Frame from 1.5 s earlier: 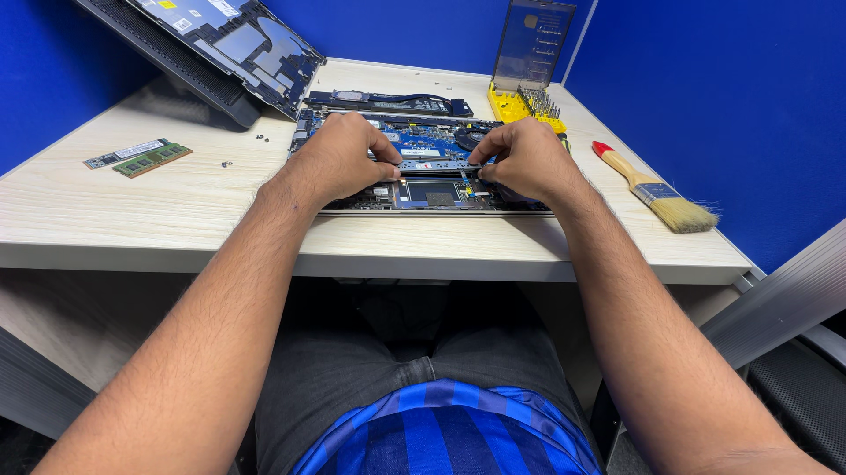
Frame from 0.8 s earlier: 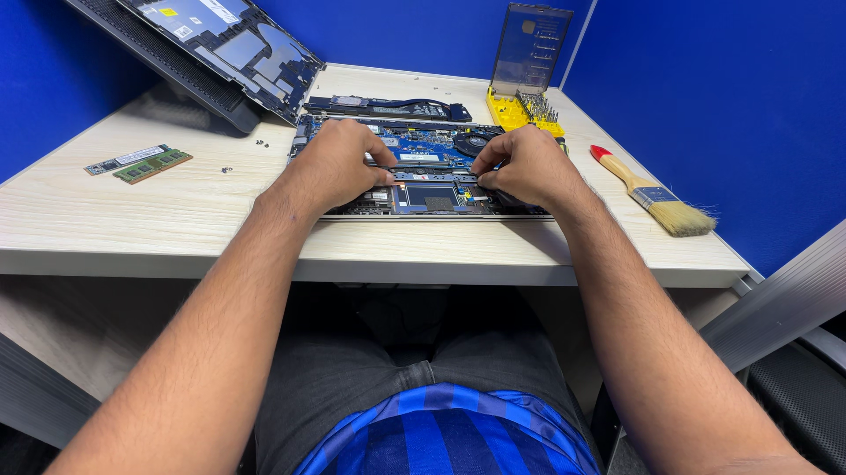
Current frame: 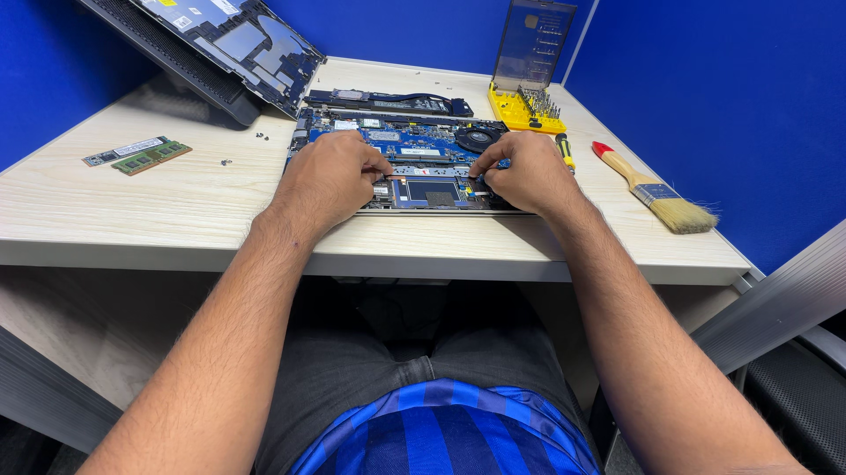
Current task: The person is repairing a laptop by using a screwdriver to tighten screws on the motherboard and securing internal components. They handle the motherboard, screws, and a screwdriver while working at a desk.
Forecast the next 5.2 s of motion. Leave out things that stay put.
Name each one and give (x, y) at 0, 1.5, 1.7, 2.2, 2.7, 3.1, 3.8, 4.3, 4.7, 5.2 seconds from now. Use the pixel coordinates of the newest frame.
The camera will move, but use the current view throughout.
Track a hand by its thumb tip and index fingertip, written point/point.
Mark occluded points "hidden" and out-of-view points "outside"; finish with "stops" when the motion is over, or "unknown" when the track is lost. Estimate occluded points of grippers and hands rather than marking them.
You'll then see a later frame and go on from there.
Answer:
yellow and black screwdriver: (568, 160) (563, 168) (575, 151) (530, 93) (506, 98) (521, 87) (554, 120) (565, 104) stops
left hand: (371, 175)/(383, 178) (354, 160)/(367, 163) (320, 149)/(332, 142) (222, 170)/(216, 159) (228, 165)/(221, 165) (291, 108)/(292, 109) (409, 131)/(410, 116) (408, 129)/(414, 115) (419, 146)/(422, 129) (419, 148)/(421, 130)
right hand: (494, 177)/(471, 173) (560, 181)/(579, 179) (570, 164)/(578, 166) (533, 110)/(530, 114) (505, 117)/(504, 123) (501, 111)/(499, 118) (507, 115)/(511, 115) (519, 99)/(515, 102) (511, 105)/(510, 107) (510, 106)/(509, 107)

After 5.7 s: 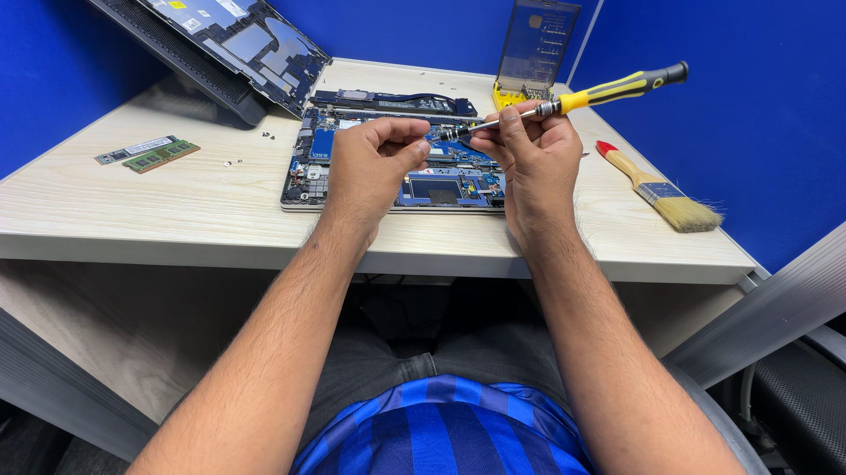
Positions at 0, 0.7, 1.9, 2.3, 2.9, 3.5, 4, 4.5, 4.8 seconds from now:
yellow and black screwdriver: (559, 106) (556, 109) (493, 43) (489, 54) (487, 57) (483, 59) stops
left hand: (425, 147)/(427, 129) (421, 150)/(420, 129) (467, 137)/(467, 127) (462, 141)/(462, 132) (462, 144)/(461, 136) (468, 142)/(464, 133) (461, 132)/(466, 129) (466, 135)/(468, 125) (469, 133)/(470, 122)
right hand: (511, 108)/(510, 109) (507, 106)/(506, 113) (474, 72)/(484, 91) (471, 83)/(478, 99) (469, 87)/(475, 100) (461, 90)/(475, 100) (470, 88)/(466, 75) (463, 94)/(471, 68) (486, 36)/(482, 10)

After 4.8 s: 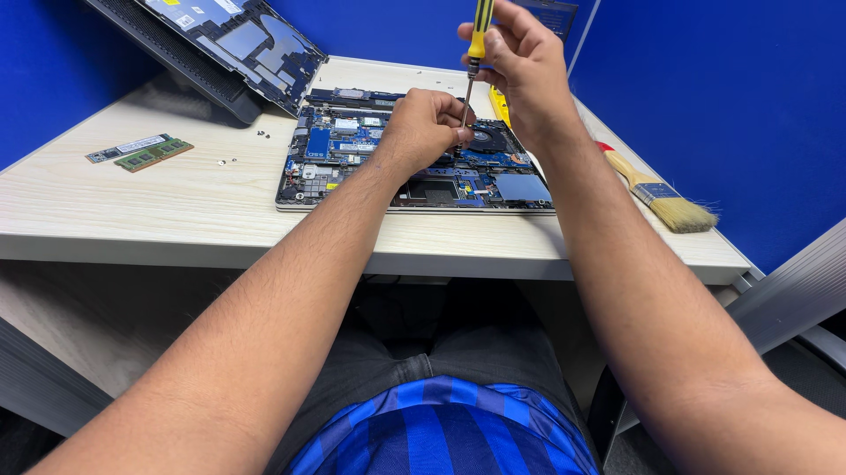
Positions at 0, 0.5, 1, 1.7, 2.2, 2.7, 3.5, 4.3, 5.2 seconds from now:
yellow and black screwdriver: (476, 57) (489, 48) (478, 46) (479, 43) (505, 56) (509, 63) stops
tiny screw: (234, 160) (234, 160) (234, 160) (234, 160) hidden hidden (401, 80) (395, 94) (390, 97)
left hand: (466, 134)/(468, 123) (473, 141)/(467, 130) (470, 140)/(465, 128) (422, 112)/(414, 103) (242, 164)/(232, 156) (240, 162)/(233, 162) (387, 78)/(395, 80) (386, 101)/(392, 91) (380, 101)/(386, 94)
right hand: (484, 37)/(479, 11) (472, 44)/(489, 24) (469, 36)/(475, 19) (481, 24)/(478, 14) (515, 33)/(509, 24) (518, 46)/(513, 33) (532, 52)/(526, 60) (533, 54)/(529, 60) (526, 44)/(531, 49)

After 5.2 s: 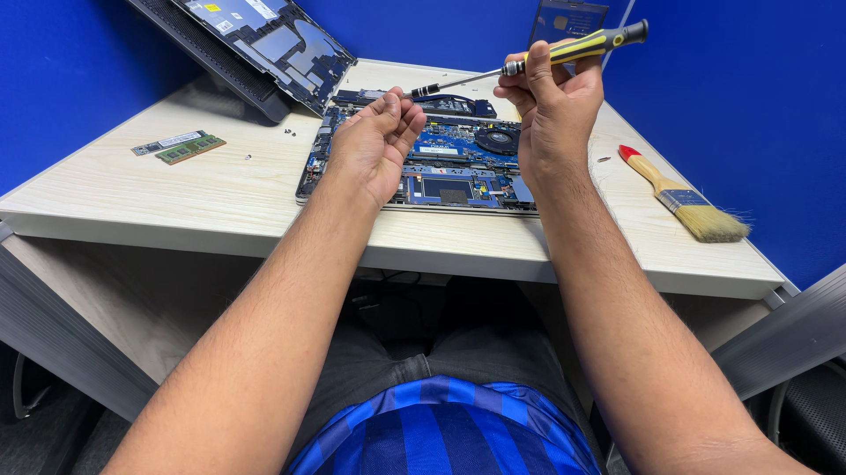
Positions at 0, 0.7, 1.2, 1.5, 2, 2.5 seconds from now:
yellow and black screwdriver: (526, 63) (539, 60) (451, 41) (440, 44) stops
tiny screw: (403, 96) (418, 96) (404, 157) (413, 165) stops
left hand: (395, 101)/(402, 95) (401, 91)/(408, 85) (432, 104)/(429, 94) (430, 119)/(426, 110) (429, 123)/(424, 114) (429, 126)/(424, 117)
right hand: (540, 44)/(546, 48) (556, 37)/(560, 49) (453, 13)/(457, 11) (434, 18)/(439, 18) (433, 22)/(440, 24) (429, 26)/(435, 25)

